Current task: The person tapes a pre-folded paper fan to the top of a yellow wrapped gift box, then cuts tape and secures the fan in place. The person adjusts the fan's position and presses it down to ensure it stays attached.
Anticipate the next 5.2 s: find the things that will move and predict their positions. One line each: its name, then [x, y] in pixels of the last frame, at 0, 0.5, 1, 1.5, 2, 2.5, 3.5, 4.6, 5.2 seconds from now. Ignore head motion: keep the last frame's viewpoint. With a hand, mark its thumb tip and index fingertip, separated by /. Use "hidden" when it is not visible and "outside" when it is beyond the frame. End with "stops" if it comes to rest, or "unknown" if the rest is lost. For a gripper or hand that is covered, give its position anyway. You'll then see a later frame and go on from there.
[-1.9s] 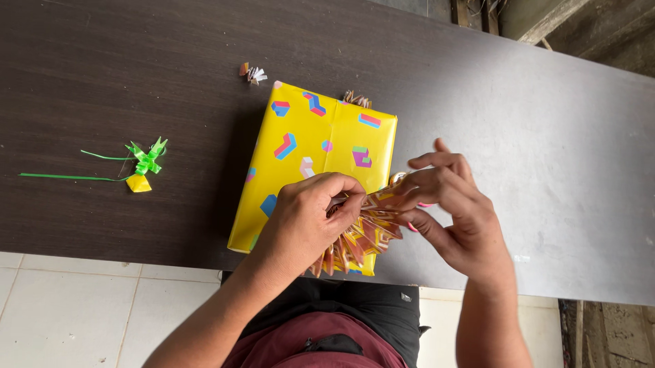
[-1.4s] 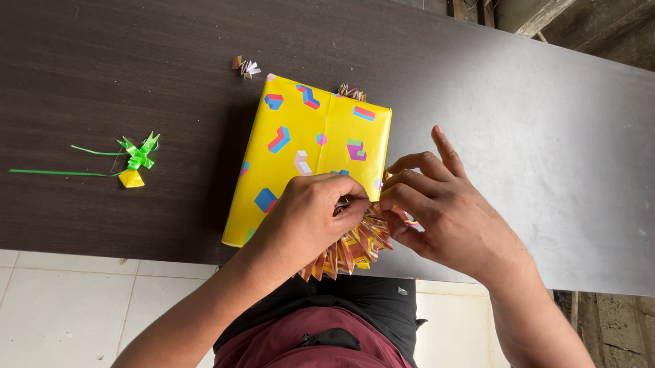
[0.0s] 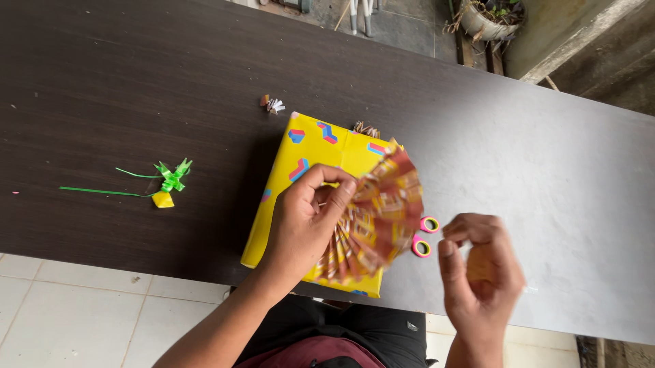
pleated red and yellow paper fan: [375, 216] [364, 163] [370, 160] [373, 171] [375, 175] [367, 176] [362, 173] [368, 97] [360, 101]
left hand: [353, 186]/[353, 189] [323, 163]/[317, 153] [329, 201]/[301, 154] [327, 190]/[338, 168] [322, 186]/[340, 182] [328, 195]/[340, 189] [330, 195]/[340, 188] [334, 110]/[337, 105] [324, 112]/[335, 108]
right hand: [440, 238]/[451, 234] [398, 213]/[405, 205] [430, 185]/[433, 184] [442, 187]/[445, 182] [437, 185]/[439, 181] [409, 238]/[436, 211] [379, 224]/[394, 215] [381, 136]/[387, 128] [375, 139]/[378, 124]

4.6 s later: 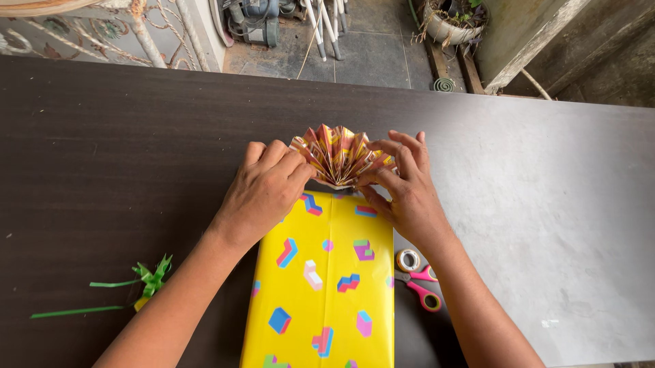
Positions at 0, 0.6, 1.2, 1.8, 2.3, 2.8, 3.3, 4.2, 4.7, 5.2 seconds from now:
pleated red and yellow paper fan: [339, 157] [332, 161] [328, 161] [329, 166] [328, 168] [328, 184] [324, 189] [322, 193] [322, 198] [334, 198]
left hand: [307, 178]/[308, 174] [297, 181]/[308, 175] [298, 188]/[306, 185] [297, 190]/[307, 182] [298, 190]/[311, 183] [295, 222]/[302, 209] [310, 244]/[295, 203] [307, 249]/[275, 212] [314, 255]/[288, 211] [318, 256]/[289, 219]
right hand: [360, 191]/[364, 183] [356, 194]/[355, 180] [357, 199]/[351, 185] [360, 203]/[354, 189] [358, 206]/[351, 190] [359, 224]/[353, 210] [358, 230]/[350, 216] [359, 230]/[354, 214] [354, 215]/[353, 203] [356, 206]/[357, 193]

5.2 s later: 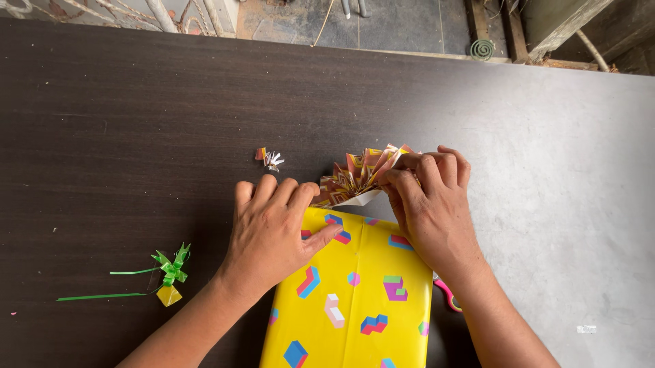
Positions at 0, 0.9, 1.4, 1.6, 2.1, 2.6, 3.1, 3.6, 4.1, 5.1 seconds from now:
pleated red and yellow paper fan: [360, 177] [362, 169] [355, 161] [354, 159] [353, 158] [353, 162] [354, 163] [354, 167] stops
left hand: [340, 236]/[311, 196] [332, 216]/[314, 168] [338, 209]/[316, 164] [338, 209]/[316, 158] [333, 210]/[327, 167] [336, 208]/[319, 190] [336, 208]/[322, 198] [333, 216]/[328, 205] [337, 221]/[330, 183] [341, 217]/[330, 178]
right hand: [383, 188]/[386, 174] [386, 192]/[389, 182] [388, 199]/[384, 186] [390, 197]/[384, 185] [386, 198]/[382, 185] [386, 199]/[383, 188] [393, 204]/[380, 188] [391, 214]/[380, 196] [394, 221]/[382, 202] [395, 216]/[383, 200]

